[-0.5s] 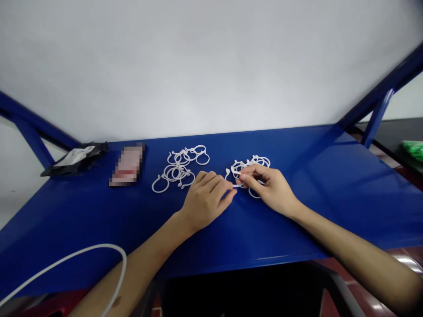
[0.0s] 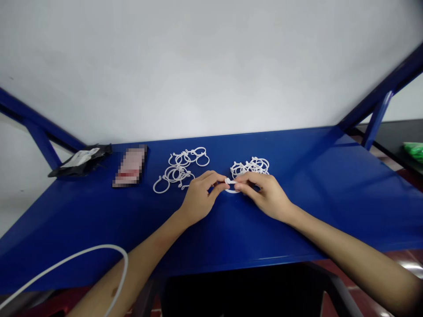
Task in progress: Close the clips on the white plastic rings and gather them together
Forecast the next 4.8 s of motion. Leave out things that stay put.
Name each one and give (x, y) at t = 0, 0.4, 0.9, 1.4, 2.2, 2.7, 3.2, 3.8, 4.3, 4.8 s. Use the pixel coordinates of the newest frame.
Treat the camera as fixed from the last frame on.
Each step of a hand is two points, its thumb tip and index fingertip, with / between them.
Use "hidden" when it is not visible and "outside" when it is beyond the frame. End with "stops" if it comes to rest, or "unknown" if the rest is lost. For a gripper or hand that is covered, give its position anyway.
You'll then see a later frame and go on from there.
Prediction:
white plastic ring: (232, 187) (231, 192) (233, 189) (233, 194) stops
white plastic ring: (202, 160) (202, 160) (202, 160) (202, 160) (227, 175) (233, 178) (233, 189) (251, 174) hidden hidden
white plastic ring: (200, 151) (200, 151) (200, 151) (200, 151) (200, 151) (200, 151) (200, 151) (200, 151) (203, 165) (234, 177)
left hand: (226, 182)/(227, 184) (224, 184)/(226, 190) (228, 182)/(226, 188) (228, 185)/(227, 192) (230, 186)/(226, 189) (230, 184)/(226, 181) (229, 184)/(227, 189) (204, 164)/(201, 154) (207, 168)/(206, 169) (231, 190)/(235, 187)
right hand: (236, 185)/(233, 186) (233, 192)/(234, 197) (236, 187)/(237, 193) (233, 191)/(234, 197) (239, 179)/(237, 178) (239, 177)/(238, 177) (236, 188)/(236, 190) (243, 172)/(240, 171) (241, 175)/(237, 168) (241, 176)/(238, 172)

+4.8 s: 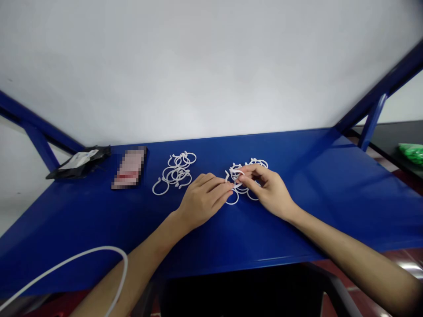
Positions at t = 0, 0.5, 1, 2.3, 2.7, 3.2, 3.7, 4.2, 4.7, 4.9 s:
white plastic ring: (233, 178) (234, 180) (232, 192) hidden hidden hidden hidden hidden hidden hidden
white plastic ring: (189, 158) (189, 158) (189, 158) (233, 179) (231, 188) (236, 183) hidden hidden hidden hidden
white plastic ring: (183, 162) (183, 162) (183, 162) (183, 162) (183, 162) (183, 162) (207, 165) (235, 178) (232, 186) (231, 190)
left hand: (230, 191)/(234, 189) (228, 181)/(229, 183) (226, 184)/(227, 191) (227, 183)/(225, 182) (227, 183)/(229, 188) (222, 179)/(219, 175) (208, 171)/(207, 173) (228, 188)/(229, 185) (227, 182)/(230, 187) (225, 184)/(228, 190)
right hand: (240, 177)/(238, 173) (239, 182)/(236, 183) (234, 192)/(236, 197) (238, 180)/(236, 176) (237, 188)/(238, 190) (237, 181)/(235, 182) (244, 171)/(238, 166) (243, 176)/(240, 172) (239, 186)/(236, 186) (237, 191)/(234, 195)

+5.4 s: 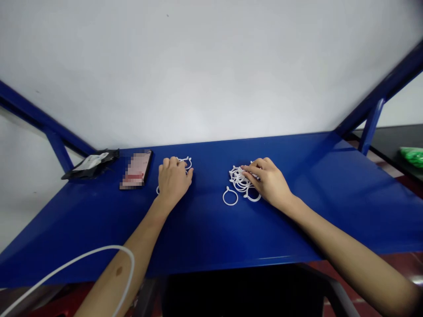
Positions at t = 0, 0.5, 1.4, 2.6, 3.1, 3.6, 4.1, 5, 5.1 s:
white plastic ring: (185, 164) (224, 177) (232, 192) hidden hidden hidden hidden hidden hidden
white plastic ring: hidden (179, 175) (179, 175) (191, 163) (233, 181) (231, 192) (249, 172) hidden hidden
white plastic ring: hidden (173, 179) (173, 179) (173, 179) (173, 179) (173, 179) (196, 179) (233, 178) (233, 180)
left hand: (192, 168)/(187, 166) (230, 186)/(227, 189) (227, 187)/(228, 192) (191, 166)/(194, 165) (227, 185)/(228, 185) (225, 187)/(228, 191) (191, 181)/(194, 176) (224, 180)/(225, 183) (224, 180)/(227, 182)
right hand: (245, 172)/(240, 168) (235, 182)/(234, 181) (235, 192)/(234, 193) (238, 182)/(232, 174) (237, 182)/(232, 178) (235, 193)/(230, 194) (245, 172)/(241, 166) (239, 184)/(233, 171) (239, 184)/(230, 172)

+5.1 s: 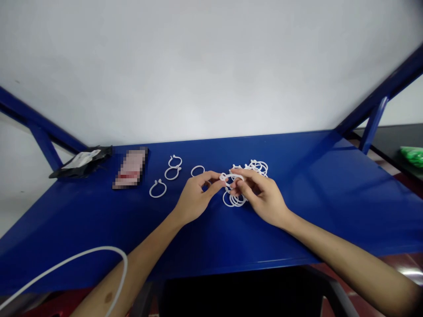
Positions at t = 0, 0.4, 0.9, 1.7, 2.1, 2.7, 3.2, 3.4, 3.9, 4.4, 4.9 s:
white plastic ring: (233, 180) (232, 184) (233, 192) (255, 170) hidden hidden hidden hidden hidden hidden hidden
white plastic ring: (198, 172) (198, 172) (198, 172) (199, 173) (232, 180) (233, 195) (253, 171) hidden hidden hidden hidden
white plastic ring: (171, 174) (171, 174) (171, 174) (171, 174) (171, 174) (171, 174) (172, 172) (192, 167) (231, 184) (230, 193) (252, 171)
left hand: (224, 180)/(226, 182) (227, 183)/(227, 187) (228, 187)/(226, 193) (201, 177)/(198, 178) (221, 181)/(220, 185) (226, 191)/(229, 196) (177, 171)/(172, 175) (194, 173)/(192, 176) (227, 184)/(227, 188) (224, 187)/(225, 192) (180, 165)/(178, 167)
right hand: (239, 184)/(231, 172) (238, 186)/(229, 178) (243, 191)/(230, 185) (251, 168)/(246, 159) (238, 187)/(230, 175) (236, 196)/(231, 198) (247, 168)/(244, 162) (246, 174)/(239, 165) (238, 187)/(234, 181) (236, 195)/(229, 194) (248, 168)/(243, 160)

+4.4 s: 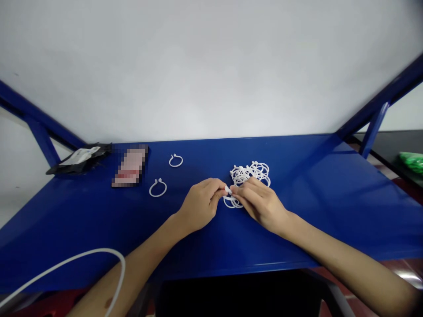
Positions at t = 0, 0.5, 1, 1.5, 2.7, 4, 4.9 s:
white plastic ring: (231, 195) (254, 173) hidden hidden hidden hidden hidden
white plastic ring: (176, 161) (176, 162) (231, 179) (231, 187) (252, 173) hidden hidden
white plastic ring: (158, 188) (158, 188) (158, 188) (158, 188) (172, 179) (232, 267) hidden
left hand: (225, 188)/(226, 193) (181, 164)/(178, 167) (232, 193)/(233, 196) (226, 182)/(227, 185) (194, 177)/(196, 171) (219, 189)/(224, 188) (235, 277)/(238, 272)
right hand: (237, 197)/(230, 195) (249, 170)/(244, 161) (240, 182)/(237, 181) (240, 188)/(232, 182) (248, 170)/(245, 163) (227, 193)/(225, 192) (230, 194)/(227, 195)

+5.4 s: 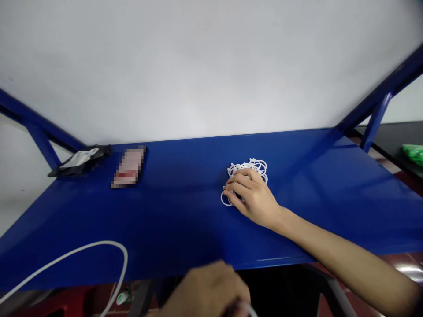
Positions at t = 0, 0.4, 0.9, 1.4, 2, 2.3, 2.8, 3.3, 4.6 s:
white plastic ring: hidden (214, 184) (214, 192) (221, 187) (221, 186) (226, 182) (228, 196) (230, 191) hidden
pile of white plastic rings: (247, 174) (247, 174) (247, 174) (247, 174) (247, 174) (247, 174) (247, 174) (247, 174) (238, 175)
right hand: (226, 192)/(223, 192) (229, 190)/(222, 174) (229, 193)/(224, 186) (233, 189)/(228, 182) (230, 186)/(229, 186) (233, 182)/(231, 181) (238, 193)/(231, 198) (238, 188)/(230, 191) (231, 177)/(238, 152)

